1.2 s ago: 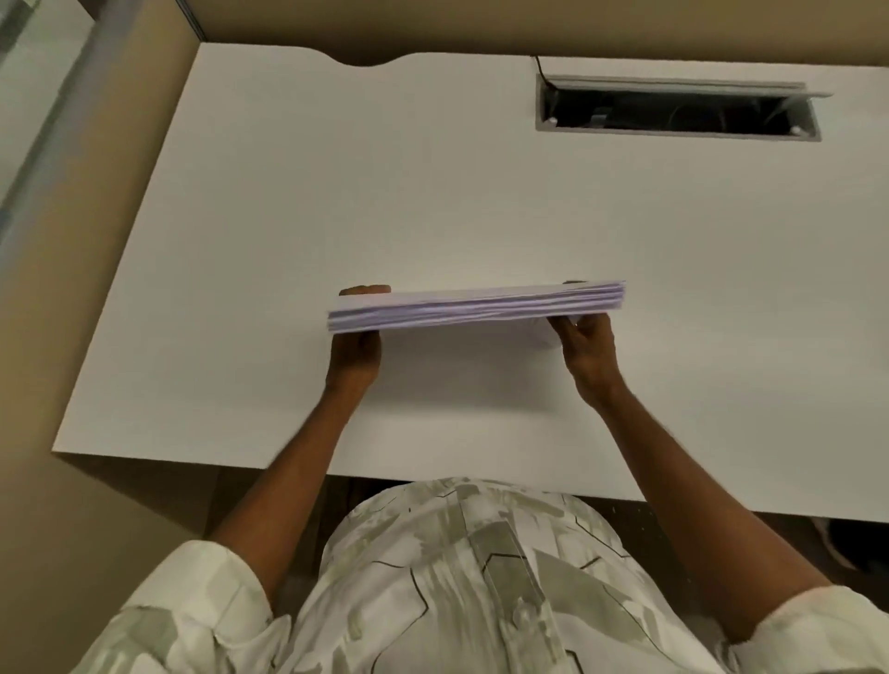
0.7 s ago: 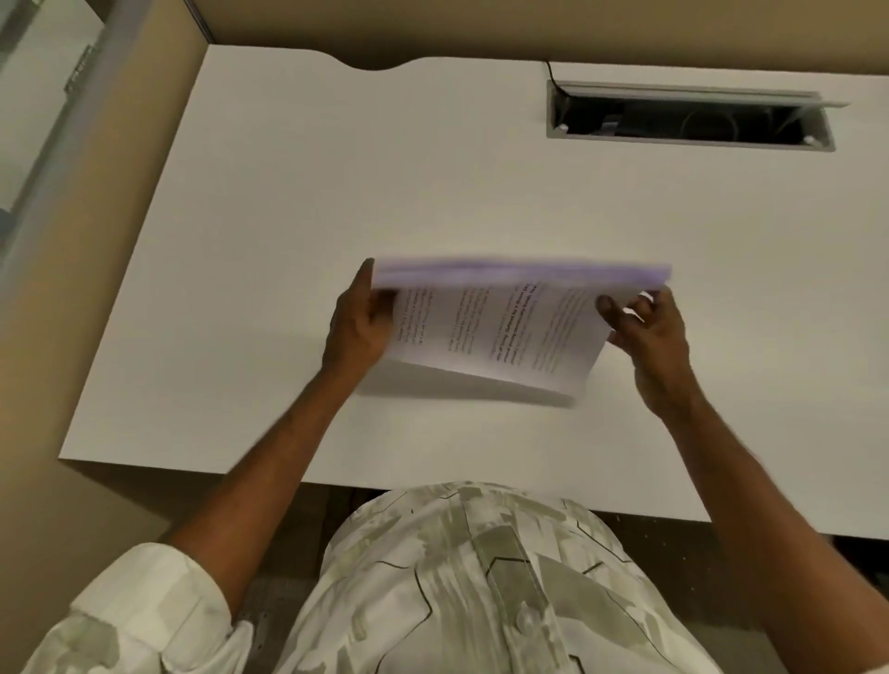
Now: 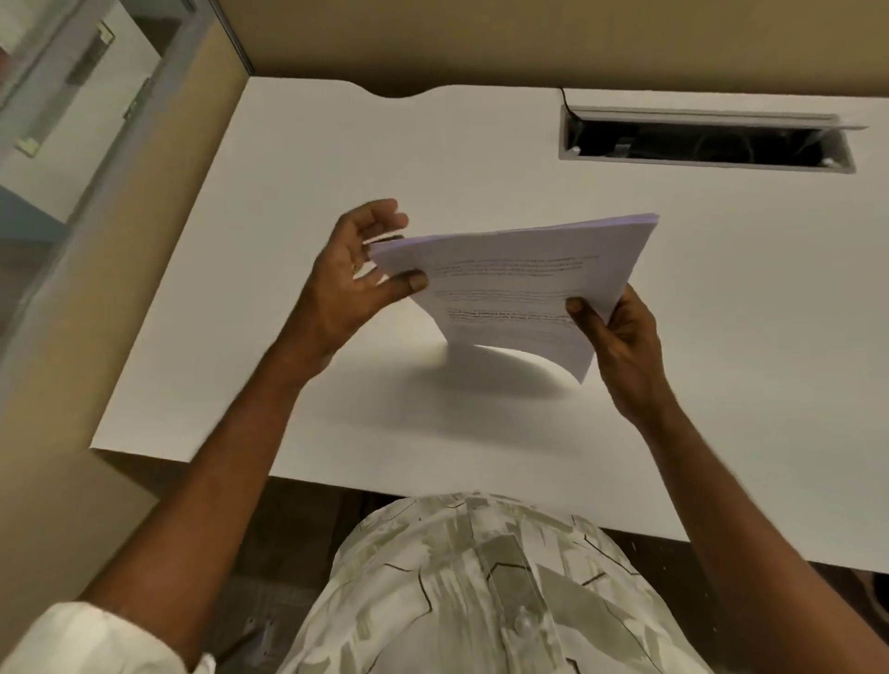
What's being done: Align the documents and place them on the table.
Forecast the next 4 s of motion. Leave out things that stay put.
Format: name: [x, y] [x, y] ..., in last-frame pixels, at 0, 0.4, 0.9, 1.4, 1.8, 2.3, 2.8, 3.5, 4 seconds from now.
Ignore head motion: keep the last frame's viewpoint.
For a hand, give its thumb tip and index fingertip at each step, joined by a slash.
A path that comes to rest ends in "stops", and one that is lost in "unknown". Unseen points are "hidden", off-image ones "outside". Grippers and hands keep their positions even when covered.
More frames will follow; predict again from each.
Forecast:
stack of printed white papers: [511, 292] [521, 307] [527, 303] [525, 311] [519, 325] [516, 331] [502, 274] [489, 158] [494, 154]
left hand: [424, 284]/[403, 225] [472, 314]/[461, 279] [467, 300]/[461, 274] [466, 308]/[475, 283] [440, 331]/[445, 307] [415, 340]/[414, 319] [412, 260]/[410, 240] [434, 124]/[430, 126] [447, 121]/[441, 125]
right hand: [574, 299]/[573, 275] [573, 314]/[584, 277] [579, 311]/[592, 282] [598, 325]/[589, 295] [605, 334]/[597, 311] [599, 335]/[594, 321] [584, 288]/[582, 275] [547, 161]/[550, 160] [544, 150]/[552, 150]

